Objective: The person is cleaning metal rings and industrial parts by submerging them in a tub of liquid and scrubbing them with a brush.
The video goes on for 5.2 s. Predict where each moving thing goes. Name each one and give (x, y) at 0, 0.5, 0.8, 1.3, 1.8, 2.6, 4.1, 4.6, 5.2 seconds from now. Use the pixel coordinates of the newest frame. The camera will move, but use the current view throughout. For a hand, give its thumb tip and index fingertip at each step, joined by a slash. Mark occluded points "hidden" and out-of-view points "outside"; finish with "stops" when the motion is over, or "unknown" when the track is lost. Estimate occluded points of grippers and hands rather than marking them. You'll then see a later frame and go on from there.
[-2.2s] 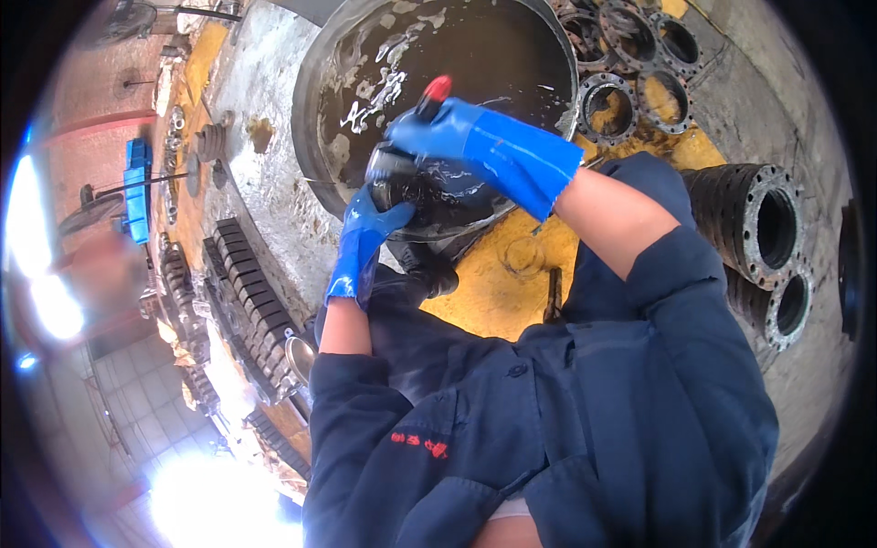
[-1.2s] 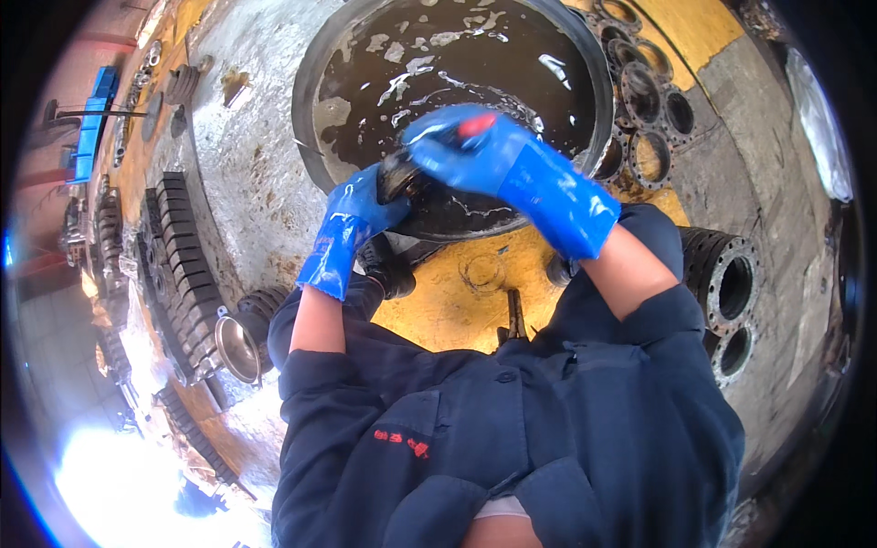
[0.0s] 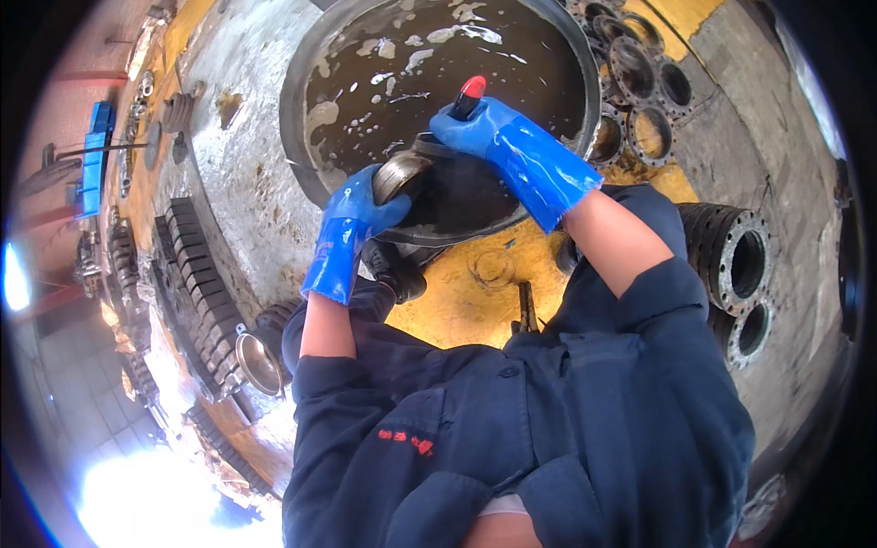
brush with red-tipped black handle: (452, 121) (459, 117) (424, 143) (433, 156) (442, 138) (435, 162) (419, 162) (473, 149) (452, 156)
round metal bearing ring: (404, 181) (399, 182) (389, 184) (388, 183) (392, 192) (390, 192) (401, 183) stops
left hand: (402, 202)/(383, 171) (404, 185)/(388, 168) (388, 190)/(391, 173) (391, 191)/(392, 178) (361, 159)/(370, 175) (360, 161)/(376, 171) (374, 159)/(380, 179) stops
right hand: (436, 128)/(446, 139) (448, 125)/(456, 132) (402, 151)/(399, 154) (417, 159)/(418, 159) (425, 149)/(425, 158) (419, 165)/(416, 177) (399, 182)/(410, 176) (454, 157)/(460, 163) (439, 169)/(447, 166)

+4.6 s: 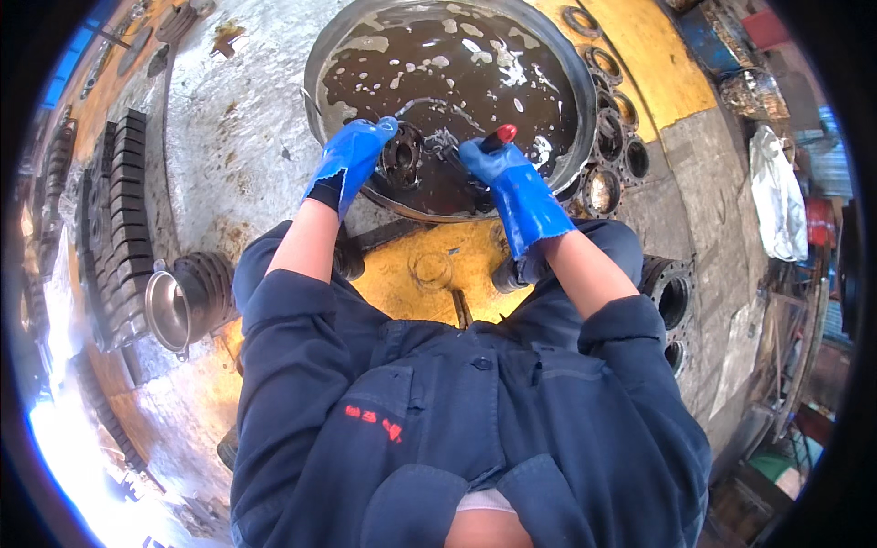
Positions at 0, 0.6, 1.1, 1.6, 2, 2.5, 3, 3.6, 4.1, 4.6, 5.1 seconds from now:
brush with red-tipped black handle: (478, 148) (458, 147) (448, 155) (431, 123) (451, 137) (439, 145) (426, 173) (442, 145) (454, 152) (415, 165) (451, 139)
round metal bearing ring: (400, 155) (398, 156) (397, 155) (391, 155) (391, 155) (385, 155) (397, 159) (396, 157) (395, 150) (377, 160) (392, 151)
left hand: (392, 121)/(378, 136) (388, 124)/(380, 138) (385, 124)/(386, 136) (371, 117)/(370, 119) (364, 125)/(366, 111) (371, 130)/(372, 120) (404, 130)/(403, 137) (430, 137)/(412, 128) (413, 148)/(383, 132) (406, 144)/(383, 136) (397, 171)/(376, 150)
right hand: (462, 148)/(460, 156) (444, 153)/(447, 155) (433, 158)/(436, 169) (410, 124)/(400, 128) (437, 135)/(440, 146) (431, 146)/(432, 157) (413, 172)/(407, 164) (429, 157)/(417, 157) (440, 149)/(419, 154) (404, 174)/(404, 166) (453, 136)/(455, 137)

